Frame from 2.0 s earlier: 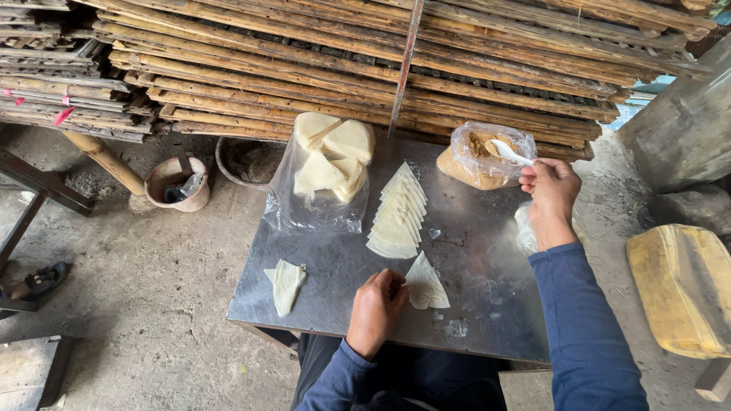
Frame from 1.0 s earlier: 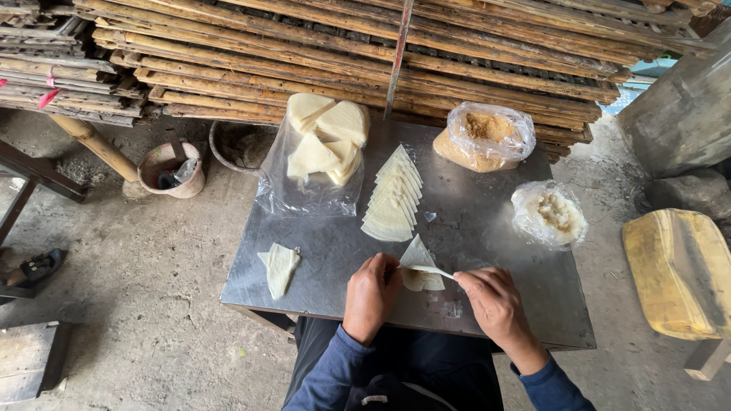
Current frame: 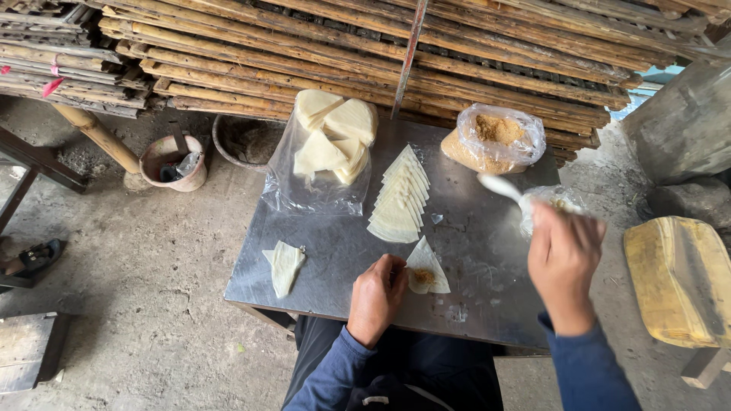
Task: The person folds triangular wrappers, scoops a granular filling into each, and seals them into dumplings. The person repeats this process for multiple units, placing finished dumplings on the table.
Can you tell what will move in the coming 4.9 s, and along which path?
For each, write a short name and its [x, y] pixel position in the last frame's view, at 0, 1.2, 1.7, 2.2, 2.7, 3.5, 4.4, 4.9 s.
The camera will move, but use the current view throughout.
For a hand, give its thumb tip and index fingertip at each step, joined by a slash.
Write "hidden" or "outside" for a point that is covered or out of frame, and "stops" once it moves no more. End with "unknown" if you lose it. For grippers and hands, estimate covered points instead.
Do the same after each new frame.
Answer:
white plastic spoon: [505, 188] [506, 138] stops
triangular dough wrapper: [426, 271] [426, 271] [424, 269] [425, 269] [425, 269] [424, 259] stops
left hand: [405, 273]/[400, 265] [413, 281]/[414, 267] [413, 280]/[407, 267] [411, 279]/[410, 272] [417, 281]/[420, 272] [424, 289]/[421, 275] [419, 288]/[421, 269] [424, 263]/[421, 256]
right hand: [540, 218]/[537, 208] [446, 293]/[444, 286] [444, 293]/[445, 288] [443, 290]/[444, 285] [452, 282]/[451, 268] [433, 293]/[429, 277] [434, 276]/[430, 266] [435, 265]/[434, 258]

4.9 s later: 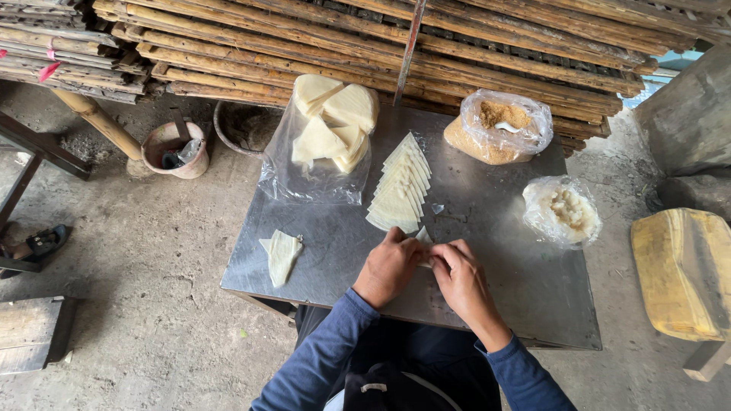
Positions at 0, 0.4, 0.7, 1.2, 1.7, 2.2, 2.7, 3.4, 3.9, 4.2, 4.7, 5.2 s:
triangular dough wrapper: [424, 248] [425, 249] [424, 247] [424, 245] [423, 241] [423, 238] [423, 236] [420, 251] [419, 263] [419, 261] [423, 249] [405, 362]
left hand: [423, 255]/[421, 248] [419, 252]/[415, 246] [419, 260]/[419, 254] [417, 253]/[416, 249] [417, 250]/[414, 243] [415, 248]/[416, 239] [410, 248]/[419, 235] [408, 259]/[415, 239] [384, 236]/[385, 221] [383, 235]/[384, 220] [375, 225]/[364, 217] [386, 220]/[380, 217]
right hand: [435, 258]/[434, 251] [428, 271]/[426, 260] [427, 262]/[428, 257] [426, 259]/[429, 253] [427, 252]/[428, 246] [429, 248]/[428, 239] [431, 244]/[428, 234] [424, 273]/[430, 246] [412, 306]/[426, 260] [409, 308]/[421, 261] [423, 259]/[429, 244] [412, 368]/[414, 358]

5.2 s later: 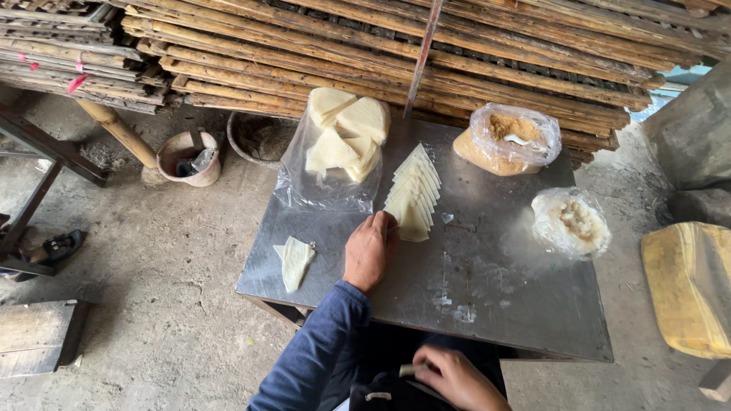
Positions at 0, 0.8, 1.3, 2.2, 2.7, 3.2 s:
triangular dough wrapper: [404, 220] [410, 224] [421, 236] [428, 266] [433, 272] [433, 272]
left hand: [396, 226]/[390, 223] [399, 227]/[396, 221] [396, 223]/[393, 221] [416, 267]/[406, 253] [413, 266]/[404, 258] [415, 268]/[407, 261]
right hand: [419, 374]/[421, 365] [422, 301]/[431, 289] [432, 228]/[431, 223] [428, 283]/[432, 264] [520, 145]/[520, 135] [546, 143]/[543, 144]

